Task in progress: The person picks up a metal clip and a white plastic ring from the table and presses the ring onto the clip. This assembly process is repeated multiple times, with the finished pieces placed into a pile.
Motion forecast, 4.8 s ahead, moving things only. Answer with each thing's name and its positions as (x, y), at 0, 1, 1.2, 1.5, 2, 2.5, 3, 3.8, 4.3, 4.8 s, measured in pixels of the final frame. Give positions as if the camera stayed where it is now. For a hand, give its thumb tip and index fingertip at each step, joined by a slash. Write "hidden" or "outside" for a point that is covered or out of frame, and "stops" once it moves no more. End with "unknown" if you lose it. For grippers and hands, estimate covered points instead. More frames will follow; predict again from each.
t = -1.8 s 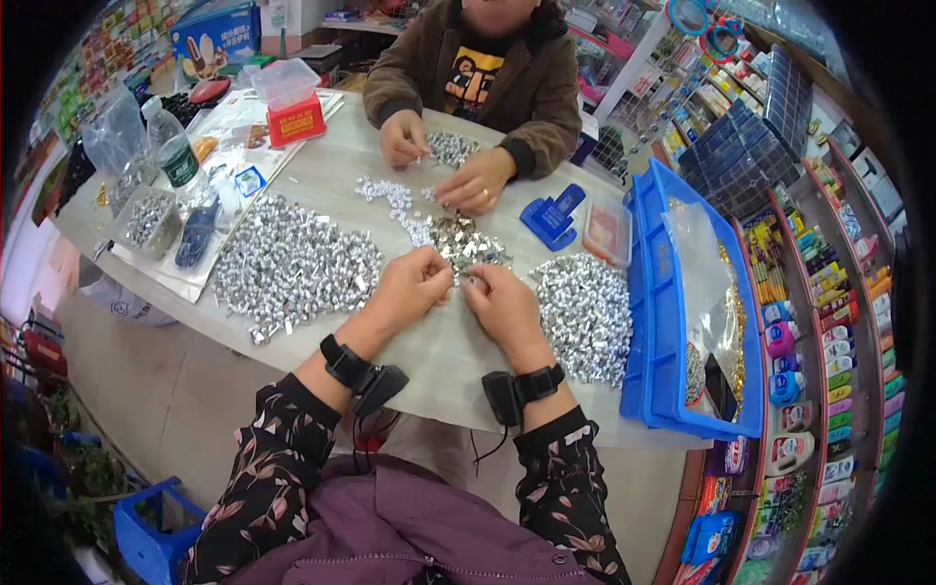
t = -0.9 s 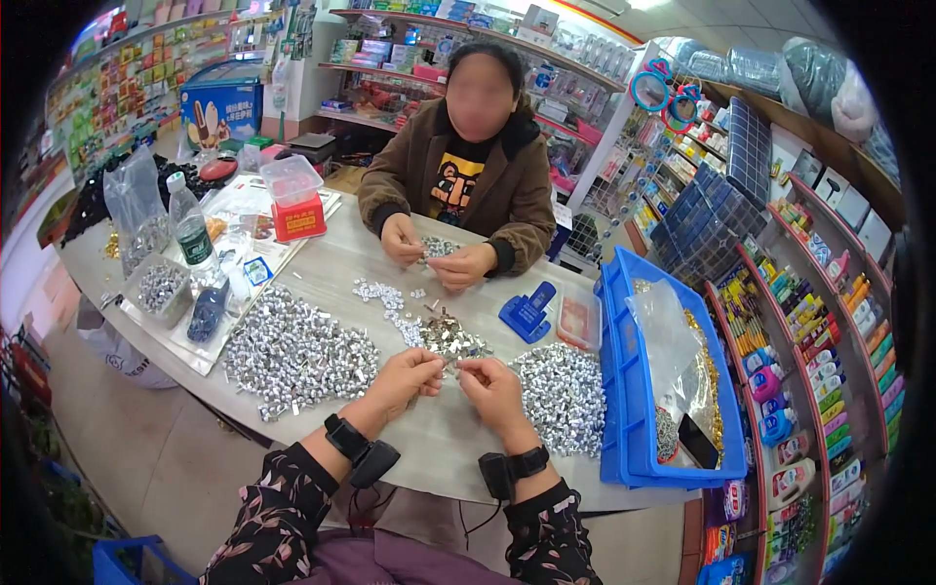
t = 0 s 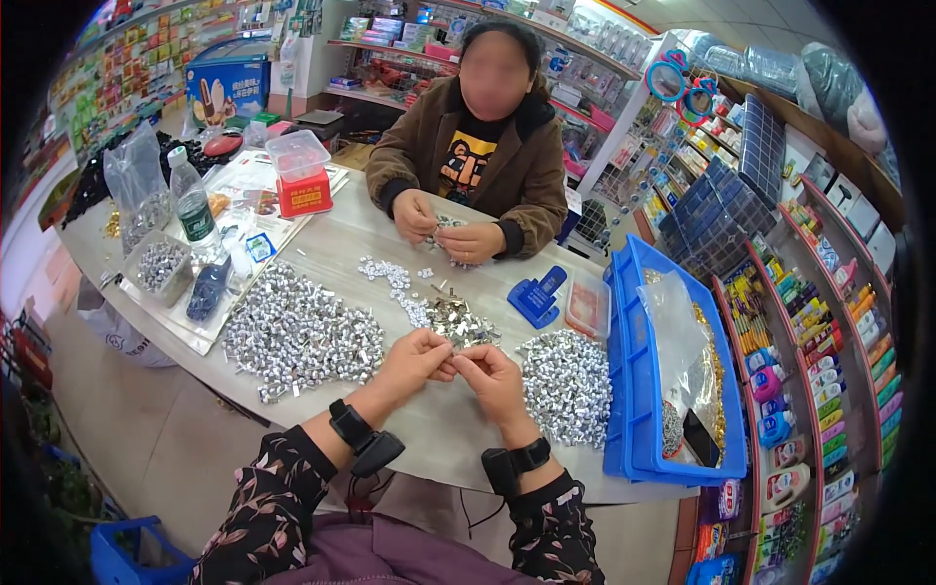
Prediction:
small metal clip: hidden hidden (479, 358) (472, 358) (475, 358) (471, 350) (448, 362) (449, 357) stops
left hand: (449, 346)/(449, 347) (384, 335)/(376, 326) (399, 337)/(395, 327) (441, 359)/(444, 353) (456, 372)/(453, 363) (453, 355)/(450, 355) (441, 349)/(443, 349) (444, 344)/(443, 346) (451, 352)/(450, 350) (446, 346)/(449, 349)
right hand: (459, 362)/(459, 357) (504, 347)/(504, 340) (492, 358)/(494, 351) (481, 367)/(485, 363) (480, 371)/(485, 367) (478, 359)/(478, 354) (458, 369)/(456, 364) (455, 365)/(458, 361) (458, 365)/(457, 359) (463, 364)/(462, 359)

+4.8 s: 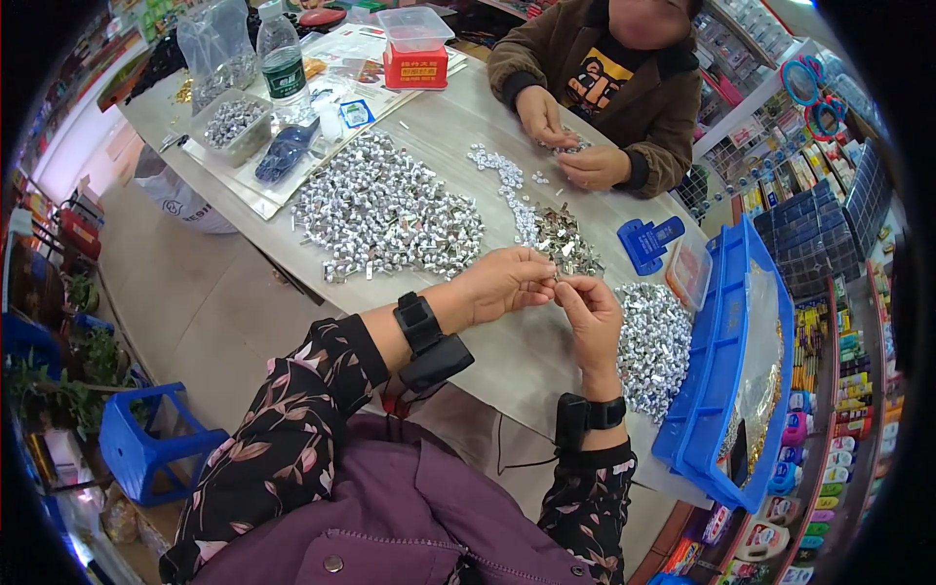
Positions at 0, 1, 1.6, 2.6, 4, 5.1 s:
small metal clip: hidden hidden (584, 292) (556, 283) (550, 276) hidden
left hand: (549, 263)/(549, 268) (546, 255)/(549, 260) (529, 262)/(528, 253) (530, 259)/(527, 256) (546, 269)/(548, 269) (515, 243)/(516, 235)
right hand: (563, 289)/(563, 282) (561, 281)/(560, 276) (592, 297)/(598, 295) (560, 293)/(562, 287) (554, 291)/(554, 284) (640, 295)/(643, 295)

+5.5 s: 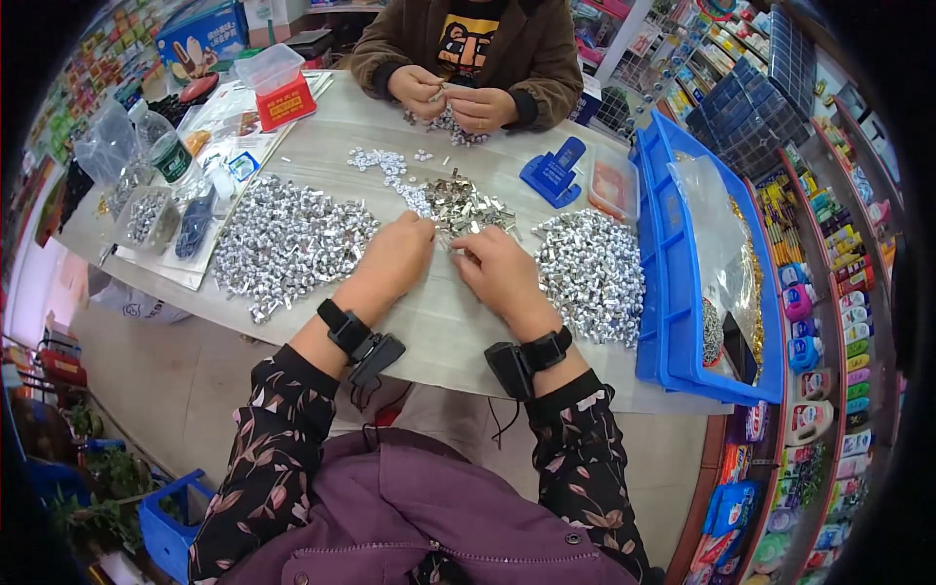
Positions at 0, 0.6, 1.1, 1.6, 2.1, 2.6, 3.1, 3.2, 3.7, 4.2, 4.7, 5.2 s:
small metal clip: hidden hidden hidden hidden hidden hidden hidden hidden hidden (449, 243) (467, 238) (460, 239)
left hand: (428, 242)/(425, 237) (425, 240)/(420, 234) (445, 237)/(451, 243) (447, 230)/(449, 234) (450, 233)/(450, 236) (449, 236)/(451, 238) (449, 236)/(451, 240) (439, 230)/(441, 233) (403, 224)/(394, 221) (421, 237)/(412, 229) (452, 230)/(452, 233) (449, 227)/(454, 230)
right hand: (462, 256)/(464, 249) (461, 258)/(464, 252) (467, 253)/(463, 250) (467, 254)/(466, 247) (462, 248)/(461, 245) (459, 247)/(459, 244) (459, 250)/(459, 250) (477, 242)/(476, 244) (471, 245)/(470, 234) (456, 254)/(460, 247) (471, 242)/(469, 238) (472, 245)/(468, 239)

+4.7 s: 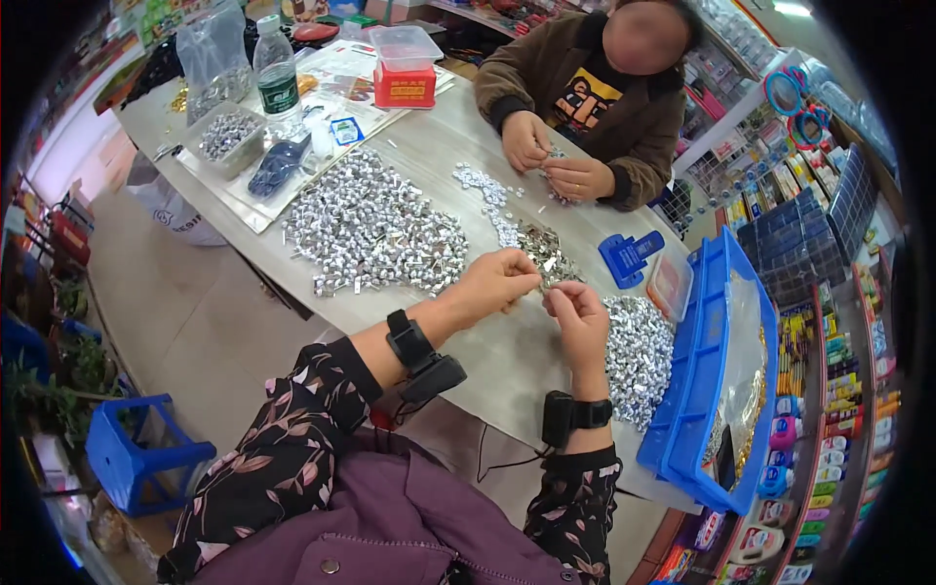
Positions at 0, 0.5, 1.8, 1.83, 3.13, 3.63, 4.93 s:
left hand: (537, 279)/(534, 281) (535, 275)/(537, 279) (483, 249)/(477, 238) (485, 252)/(479, 240) (536, 277)/(533, 285) (540, 281)/(536, 286) (545, 297)/(536, 286)

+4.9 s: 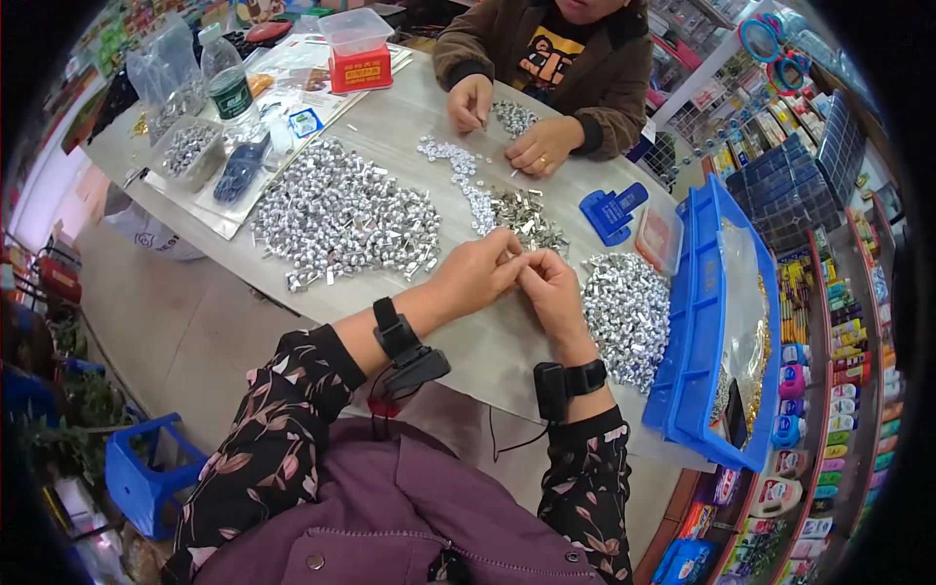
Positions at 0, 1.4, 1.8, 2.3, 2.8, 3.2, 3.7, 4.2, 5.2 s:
left hand: (522, 264)/(512, 254) (494, 241)/(487, 241) (504, 238)/(504, 244) (504, 242)/(505, 244) (517, 259)/(511, 249) (505, 240)/(507, 245) (508, 242)/(510, 248) stops

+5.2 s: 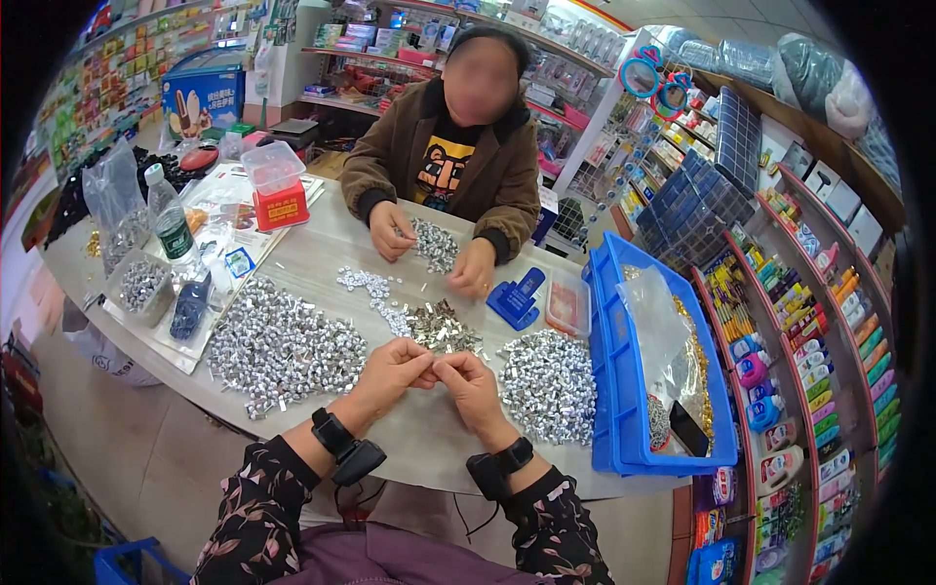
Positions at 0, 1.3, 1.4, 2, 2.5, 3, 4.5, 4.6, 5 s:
small metal clip: (434, 360) hidden hidden (416, 353) hidden hidden hidden hidden hidden
left hand: (427, 355)/(427, 358) (430, 361)/(424, 355) (430, 358)/(425, 353) (408, 352)/(405, 350) (401, 348)/(396, 342) (396, 354)/(392, 351) (417, 348)/(421, 352) (420, 352)/(424, 354) (428, 365)/(423, 359)

